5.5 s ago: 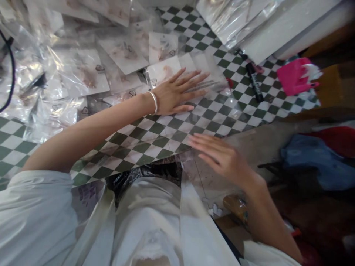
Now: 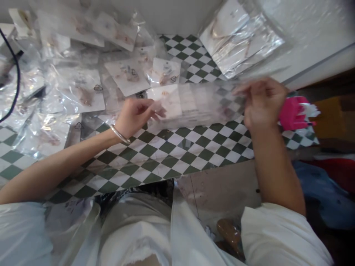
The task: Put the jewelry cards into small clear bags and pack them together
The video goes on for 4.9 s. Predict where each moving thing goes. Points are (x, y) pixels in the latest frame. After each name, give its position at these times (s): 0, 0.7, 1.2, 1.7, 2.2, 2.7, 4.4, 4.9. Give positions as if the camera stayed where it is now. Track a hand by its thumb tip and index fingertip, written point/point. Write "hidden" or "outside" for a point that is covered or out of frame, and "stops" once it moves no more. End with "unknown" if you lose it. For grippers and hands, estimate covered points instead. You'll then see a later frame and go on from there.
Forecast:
large clear bag filled with jewelry cards: (191, 103) (184, 104) (183, 105) (183, 104) (184, 102) (178, 104) (174, 25) (174, 25)
left hand: (162, 101)/(164, 115) (151, 96)/(153, 114) (146, 93)/(141, 87) (175, 107)/(170, 85) (174, 105)/(174, 87) (165, 88)/(170, 86) outside outside
right hand: (257, 80)/(241, 90) (210, 78)/(210, 91) (220, 81)/(224, 78) (181, 94)/(175, 82) (197, 109)/(193, 86) (189, 110)/(181, 110) unknown

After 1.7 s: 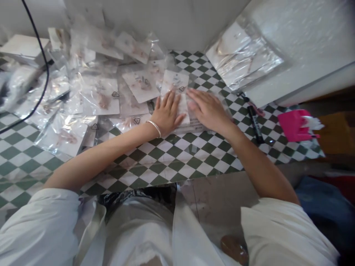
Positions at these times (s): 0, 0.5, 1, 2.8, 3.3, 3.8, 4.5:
large clear bag filled with jewelry cards: (191, 112) (194, 110) (188, 112) (190, 48) stops
stack of empty clear bags: hidden outside outside outside outside outside (20, 127)
small teal and white packet: hidden hidden hidden outside outside outside (28, 162)
left hand: (182, 114)/(179, 95) (182, 112)/(183, 96) (176, 97)/(179, 95) outside outside outside (36, 139)/(28, 144)
right hand: (189, 103)/(184, 92) (204, 118)/(200, 96) (197, 118)/(189, 117) unknown

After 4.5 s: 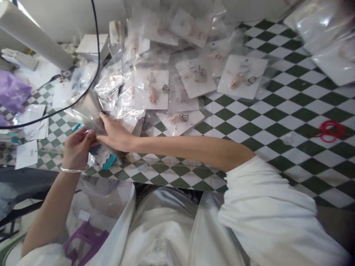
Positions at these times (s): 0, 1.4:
small teal and white packet: (101, 154) (52, 136)
left hand: (100, 130)/(94, 133) (80, 146)/(84, 144)
right hand: (95, 137)/(96, 113) (105, 127)/(101, 111)

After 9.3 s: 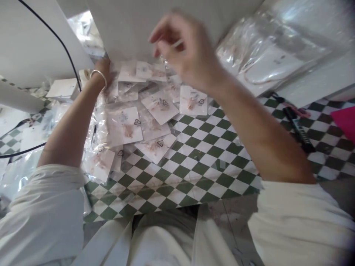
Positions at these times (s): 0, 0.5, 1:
right hand: (162, 46)/(153, 43) (120, 81)/(121, 74) (126, 74)/(122, 75)

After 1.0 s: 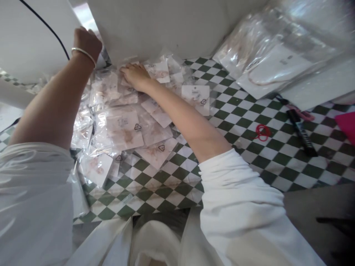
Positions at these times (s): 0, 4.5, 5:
single large clear bag: hidden (119, 179) (171, 179)
right hand: (126, 72)/(122, 73) (167, 233)/(155, 174) (188, 183)/(187, 177)

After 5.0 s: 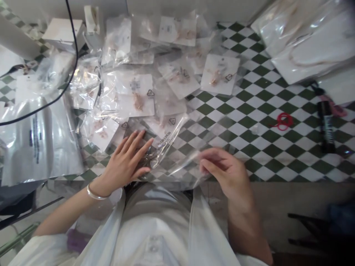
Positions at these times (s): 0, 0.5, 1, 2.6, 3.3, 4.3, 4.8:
single large clear bag: (180, 151) (193, 151) (212, 143) (242, 139) (247, 144) (241, 146) (242, 151)
left hand: (152, 173)/(154, 139) (157, 158)/(164, 135) (209, 168)/(209, 123) (224, 165)/(248, 142) (211, 141)/(220, 144) (207, 137)/(225, 139) (199, 136)/(240, 129)
right hand: (199, 157)/(197, 152) (218, 149)/(228, 155) (207, 150)/(212, 127) (197, 143)/(198, 123) (264, 77)/(255, 71) unknown

